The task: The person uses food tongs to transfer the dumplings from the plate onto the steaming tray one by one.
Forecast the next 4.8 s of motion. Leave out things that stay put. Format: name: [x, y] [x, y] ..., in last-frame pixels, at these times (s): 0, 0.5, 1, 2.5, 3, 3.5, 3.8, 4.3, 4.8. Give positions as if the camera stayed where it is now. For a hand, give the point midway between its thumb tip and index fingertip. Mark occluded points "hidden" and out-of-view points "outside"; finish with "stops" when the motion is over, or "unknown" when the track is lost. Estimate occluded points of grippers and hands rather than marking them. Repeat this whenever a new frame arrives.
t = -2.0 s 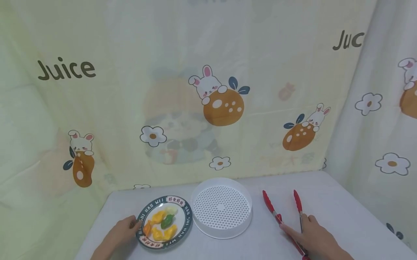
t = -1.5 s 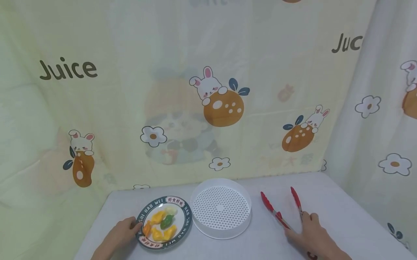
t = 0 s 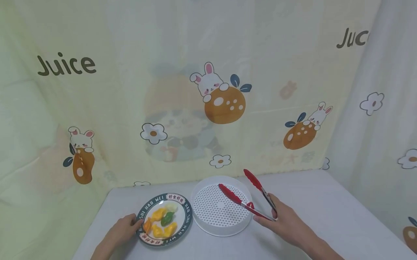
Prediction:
red-tipped metal tongs: [257, 201] [241, 209] [219, 223] [194, 232] [196, 231] [195, 230] [196, 226] [202, 218] [223, 209]
yellow dumpling: [170, 230] [170, 230] [170, 230] [168, 228] [174, 220] [178, 222] [179, 217] [182, 208] [205, 199]
right hand: [266, 204] [249, 209] [230, 223] [206, 238] [207, 235] [207, 235] [208, 230] [213, 221] [235, 214]

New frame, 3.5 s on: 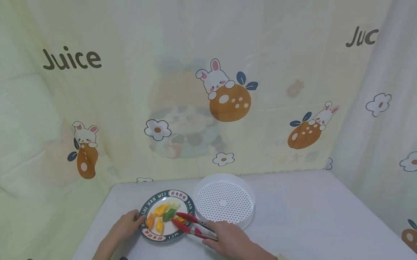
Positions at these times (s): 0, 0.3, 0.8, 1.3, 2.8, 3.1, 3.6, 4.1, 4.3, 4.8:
red-tipped metal tongs: [197, 227] [199, 223] [204, 215] [226, 207] [219, 206] [206, 217] [192, 227] [191, 227] [191, 227] [193, 218]
yellow dumpling: [180, 220] [181, 214] [185, 205] [208, 197] [221, 204] stops
green dumpling: [169, 214] [169, 214] [169, 214] [169, 214] [169, 214] [169, 214] [169, 214] [169, 215] [169, 215] [170, 204]
right hand: [210, 232] [211, 228] [216, 219] [238, 212] [230, 210] [216, 219] [203, 229] [202, 230] [202, 230] [205, 221]

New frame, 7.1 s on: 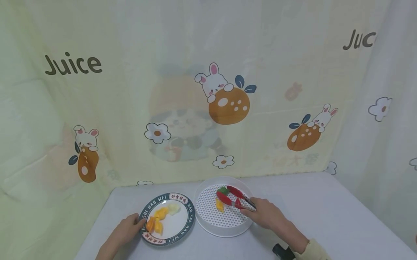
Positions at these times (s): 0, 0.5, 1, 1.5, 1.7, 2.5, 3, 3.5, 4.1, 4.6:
red-tipped metal tongs: [238, 201] [236, 192] [219, 198] [198, 210] [192, 210] [190, 216] [192, 211] [201, 207] [221, 203] [225, 214]
white dumpling: [173, 209] [173, 209] [173, 209] [173, 209] [173, 209] [173, 208] [173, 201] [182, 197] [201, 191] [206, 205]
right hand: [251, 205] [246, 196] [231, 201] [211, 211] [206, 213] [202, 220] [204, 214] [215, 211] [234, 209] [237, 217]

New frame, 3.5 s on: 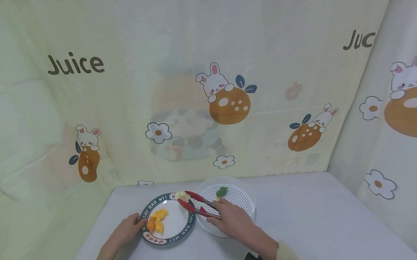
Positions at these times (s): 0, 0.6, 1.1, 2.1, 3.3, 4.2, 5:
red-tipped metal tongs: [202, 207] [222, 203] [226, 214] [220, 205] [178, 236] [184, 224] [207, 213]
white dumpling: [182, 196] [201, 191] [206, 204] stops
yellow dumpling: [159, 227] [159, 227] [159, 227] [159, 227] [159, 227] [163, 212] [187, 198]
right hand: [215, 210] [234, 209] [238, 217] [232, 207] [193, 241] [196, 230] [218, 218]

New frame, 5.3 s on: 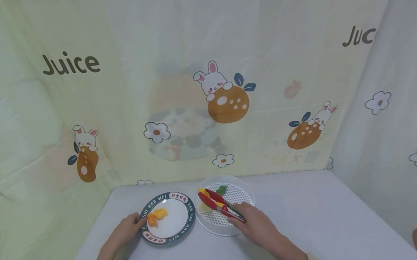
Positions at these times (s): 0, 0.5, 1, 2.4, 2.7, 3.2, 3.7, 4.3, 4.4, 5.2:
red-tipped metal tongs: [224, 207] [245, 204] [244, 205] [208, 205] [193, 215] [183, 220] [179, 221] [178, 215] [179, 213] [203, 205]
yellow dumpling: [204, 192] [228, 192] [229, 195] stops
yellow dumpling: [160, 214] [160, 214] [160, 214] [160, 214] [160, 214] [160, 214] [160, 212] [161, 205] [161, 203] [184, 194]
right hand: [235, 211] [256, 209] [256, 211] [221, 206] [208, 216] [198, 222] [194, 223] [194, 219] [194, 218] [215, 210]

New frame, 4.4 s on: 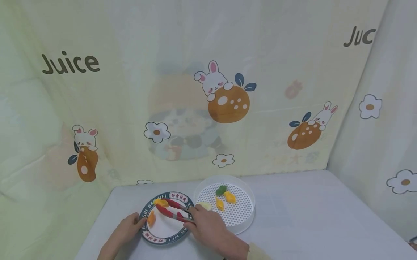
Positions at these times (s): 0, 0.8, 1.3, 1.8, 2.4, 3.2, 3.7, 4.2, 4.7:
red-tipped metal tongs: [179, 213] [203, 205] [220, 200] [221, 200] [224, 193] [214, 196] [185, 220] [175, 227] [175, 224]
yellow dumpling: [161, 203] [184, 194] [203, 189] [206, 193] stops
right hand: [194, 218] [215, 210] [232, 205] [234, 205] [237, 197] [227, 199] [200, 223] [190, 228] [188, 227]

